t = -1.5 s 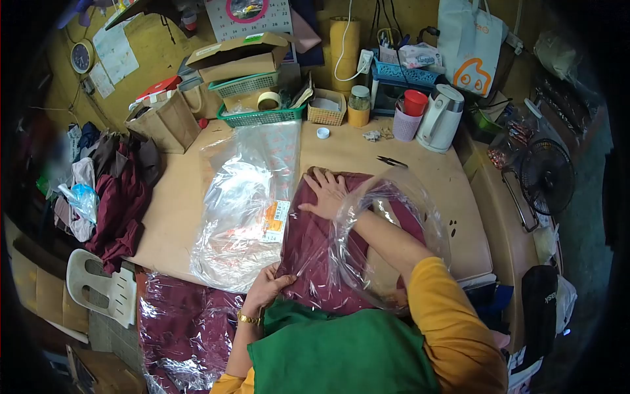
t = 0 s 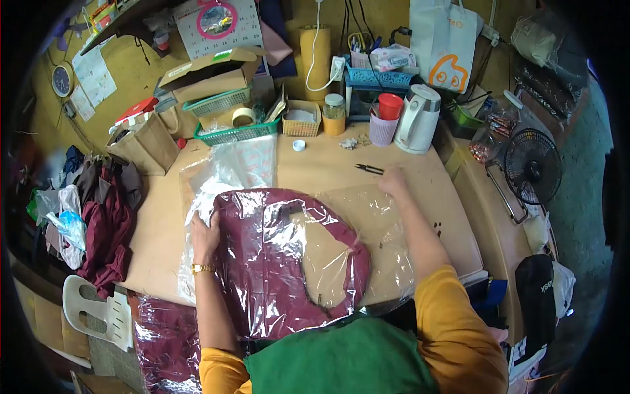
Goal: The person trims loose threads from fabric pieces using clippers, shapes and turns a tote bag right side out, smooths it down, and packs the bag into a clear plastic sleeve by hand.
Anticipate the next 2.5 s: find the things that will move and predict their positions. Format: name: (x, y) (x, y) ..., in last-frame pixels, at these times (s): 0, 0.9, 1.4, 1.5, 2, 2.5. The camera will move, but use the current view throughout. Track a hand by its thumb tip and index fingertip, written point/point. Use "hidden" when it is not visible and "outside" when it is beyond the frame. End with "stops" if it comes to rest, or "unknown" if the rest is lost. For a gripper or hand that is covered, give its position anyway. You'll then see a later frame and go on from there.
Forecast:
clear plastic sleeve: (313, 256) (312, 253) (323, 249) stops
black thread clippers: (371, 169) (321, 153) stops
left hand: (218, 215)/(196, 210) (223, 200)/(225, 200) (270, 220)/(250, 201) (269, 221)/(248, 201) (270, 219)/(249, 202) (225, 196)/(211, 191)
right hand: (379, 170)/(386, 162) (388, 221)/(388, 216) (393, 211)/(392, 212) (413, 184)/(413, 184) (425, 221)/(432, 213) (396, 215)/(411, 199)

